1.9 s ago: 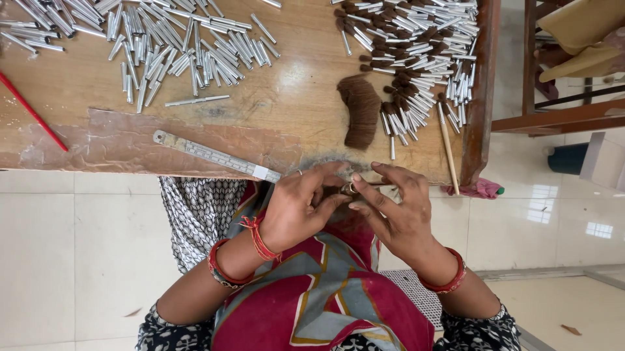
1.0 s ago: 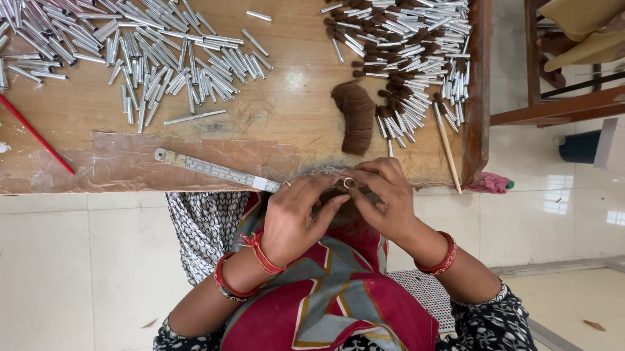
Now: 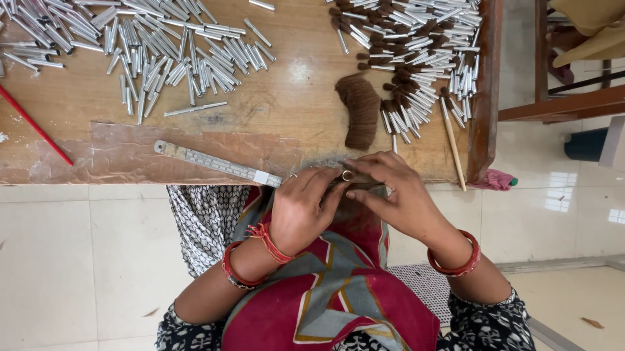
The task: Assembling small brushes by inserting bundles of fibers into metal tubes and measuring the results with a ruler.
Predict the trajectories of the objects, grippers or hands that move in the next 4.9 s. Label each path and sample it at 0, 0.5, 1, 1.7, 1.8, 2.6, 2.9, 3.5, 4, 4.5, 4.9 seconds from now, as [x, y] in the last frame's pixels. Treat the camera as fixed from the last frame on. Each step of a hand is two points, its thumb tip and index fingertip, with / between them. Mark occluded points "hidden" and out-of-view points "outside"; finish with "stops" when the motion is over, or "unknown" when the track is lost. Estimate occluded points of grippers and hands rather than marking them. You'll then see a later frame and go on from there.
small tuft of brown fibers: [348, 175] [343, 175] [350, 201] [344, 200] [344, 205] [345, 199] [362, 201] [357, 203] [341, 201] [339, 205] [337, 208]
short silver metal tube: hidden hidden hidden hidden hidden hidden hidden hidden [309, 183] [334, 207] [335, 210]
handful of silver metal tubes: [239, 55] [239, 55] [239, 55] [239, 55] [239, 55] [239, 55] [252, 56] [246, 89] [220, 93] stops
left hand: [341, 185]/[337, 171] [339, 188]/[336, 173] [341, 205]/[347, 200] [327, 204]/[331, 202] [331, 206]/[333, 205] [326, 185]/[325, 189] [261, 16]/[267, 6] [244, 88]/[247, 72] [311, 192]/[308, 178] [320, 201]/[323, 194] [322, 203]/[325, 198]
right hand: [355, 194]/[347, 164] [347, 183]/[344, 167] [361, 199]/[357, 194] [372, 202]/[367, 196] [353, 217]/[350, 200] [357, 208]/[349, 198] [376, 202]/[372, 194] [373, 206]/[366, 197] [352, 206]/[350, 198] [348, 210]/[349, 203] [344, 209]/[346, 203]

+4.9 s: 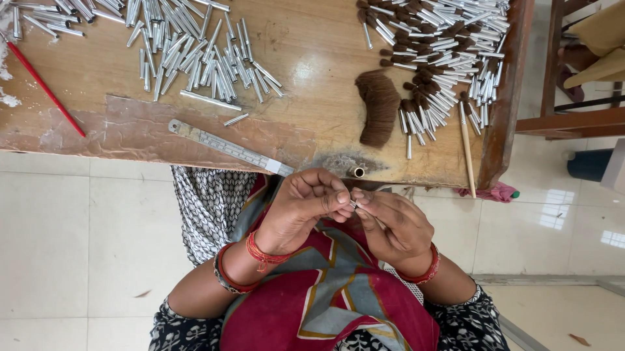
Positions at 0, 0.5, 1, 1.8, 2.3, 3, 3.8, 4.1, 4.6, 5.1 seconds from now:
wooden stick with metal tip: [468, 150] [468, 150] [468, 150] [468, 150] [468, 150] [475, 148] [386, 196] [388, 196] [467, 135] [467, 135]
short silver metal tube: [351, 204] [347, 197] [348, 198] [351, 200] [351, 194] [334, 165] [336, 157] [342, 161] [353, 172] [359, 184]
left hand: [338, 196]/[340, 191] [336, 193]/[336, 186] [337, 194]/[338, 188] [339, 198]/[339, 189] [336, 195]/[336, 187] [333, 168]/[333, 160] [333, 163]/[331, 154] [340, 168]/[335, 158] [352, 179]/[350, 167] [358, 193]/[355, 181]
right hand: [361, 204]/[365, 197] [361, 203]/[360, 187] [360, 210]/[357, 189] [369, 211]/[370, 194] [350, 216]/[362, 190] [462, 145]/[482, 129] [381, 197]/[370, 177] [379, 195]/[371, 176] [410, 161]/[415, 147] [368, 182]/[369, 176]

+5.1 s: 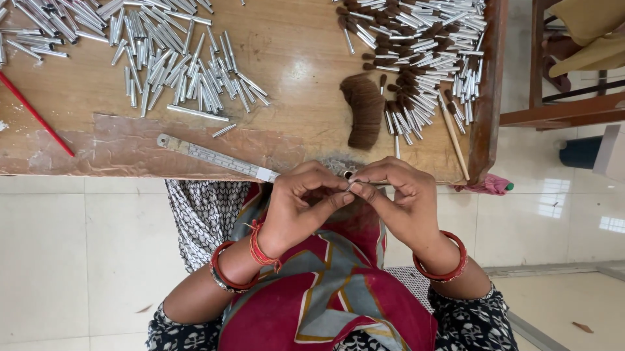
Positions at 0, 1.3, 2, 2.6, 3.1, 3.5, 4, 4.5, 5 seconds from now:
large bundle of brown fibers: [364, 110] [364, 110] [364, 110] [364, 110] [369, 131] [365, 132] [368, 136] [368, 132] [360, 118]
short silver metal tube: [350, 189] [310, 196] [296, 190] hidden hidden hidden hidden hidden hidden
left hand: [348, 198]/[345, 187] [252, 190]/[246, 173] [250, 198]/[257, 174] [325, 158]/[323, 126] [360, 142]/[366, 109] [363, 160]/[375, 85] [358, 159]/[375, 92] [359, 155]/[372, 91] [337, 153]/[329, 106]
right hand: [358, 187]/[358, 181] [320, 203]/[312, 190] [310, 202]/[298, 188] [409, 137]/[410, 122] [391, 175]/[370, 159] [377, 184]/[370, 170] [373, 181]/[370, 171] [374, 185]/[367, 178] [372, 191]/[361, 173]

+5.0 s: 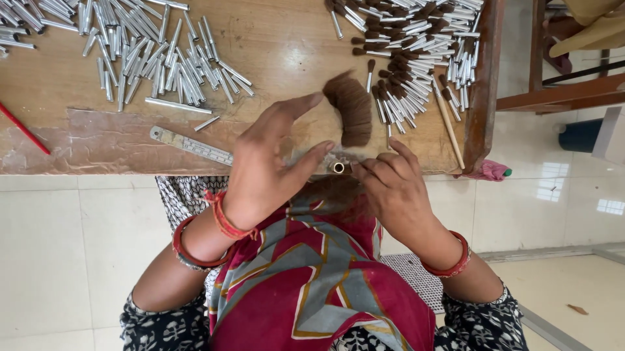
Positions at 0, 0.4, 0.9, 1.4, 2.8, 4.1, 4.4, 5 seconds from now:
small tuft of brown fibers: [353, 169] [346, 185] [346, 200] [359, 199] [340, 177] [340, 169] stops
left hand: [326, 147]/[314, 97] [328, 199]/[328, 179] [338, 202]/[338, 203] [328, 195]/[327, 193] [329, 188]/[326, 148] [339, 183]/[330, 164] [337, 178]/[332, 164] [331, 178]/[332, 165]
right hand: [366, 184]/[353, 165] [356, 190]/[355, 180] [349, 213]/[352, 188] [366, 198]/[365, 192] [345, 190]/[355, 158] [348, 181]/[343, 159] [347, 179]/[342, 160] [342, 176]/[342, 157]

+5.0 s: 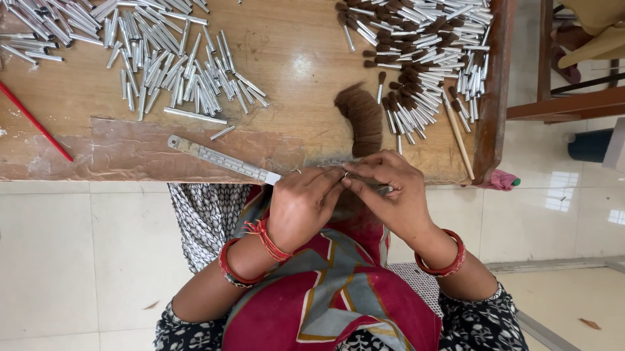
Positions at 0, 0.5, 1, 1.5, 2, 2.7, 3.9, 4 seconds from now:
small tuft of brown fibers: [346, 175] [353, 176] [353, 211] [347, 207] [343, 213] [348, 213] [347, 207] [346, 207]
short silver metal tube: [222, 133] [222, 133] [222, 133] [222, 133] [222, 133] [231, 138] [342, 206] [342, 203]
left hand: [338, 186]/[340, 173] [345, 199]/[337, 178] [346, 213]/[353, 217] [334, 207]/[335, 209] [339, 219]/[341, 220] [218, 148]/[221, 140] [330, 199]/[331, 194] [329, 196]/[329, 190]
right hand: [349, 184]/[349, 166] [368, 183]/[366, 177] [364, 214]/[361, 206] [359, 218]/[351, 209] [355, 220]/[346, 208] [356, 215]/[353, 206] [353, 210]/[353, 199] [352, 209]/[351, 197]

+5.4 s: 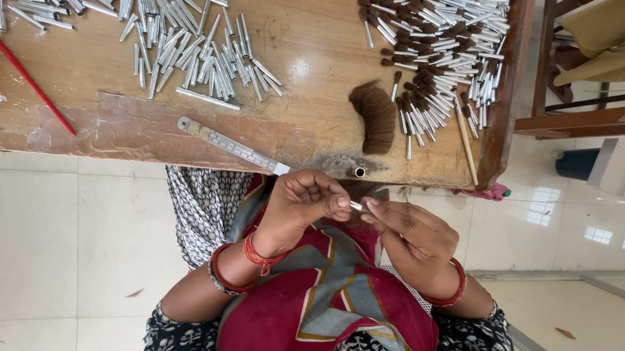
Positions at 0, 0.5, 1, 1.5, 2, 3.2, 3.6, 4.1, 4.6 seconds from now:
wooden stick with metal tip: [466, 139] [466, 139] [466, 139] [465, 130] [391, 199] [467, 142] stops
short silver metal tube: [354, 206] [355, 198] [348, 193] [327, 167] [329, 158] [354, 180] [357, 188] [357, 189] [349, 194]
left hand: [341, 200]/[340, 194] [339, 198]/[338, 190] [343, 201]/[344, 187] [325, 171]/[326, 163] [323, 163]/[324, 153] [352, 193]/[352, 181] [356, 200]/[356, 188] [355, 202]/[355, 186] [322, 217]/[328, 203]
right hand: [371, 216]/[373, 200] [354, 219]/[366, 193] [364, 207]/[368, 194] [461, 136]/[471, 120] [378, 194]/[374, 181] [385, 182]/[386, 168] [366, 188]/[370, 182] [368, 189]/[370, 182] [351, 200]/[352, 189]

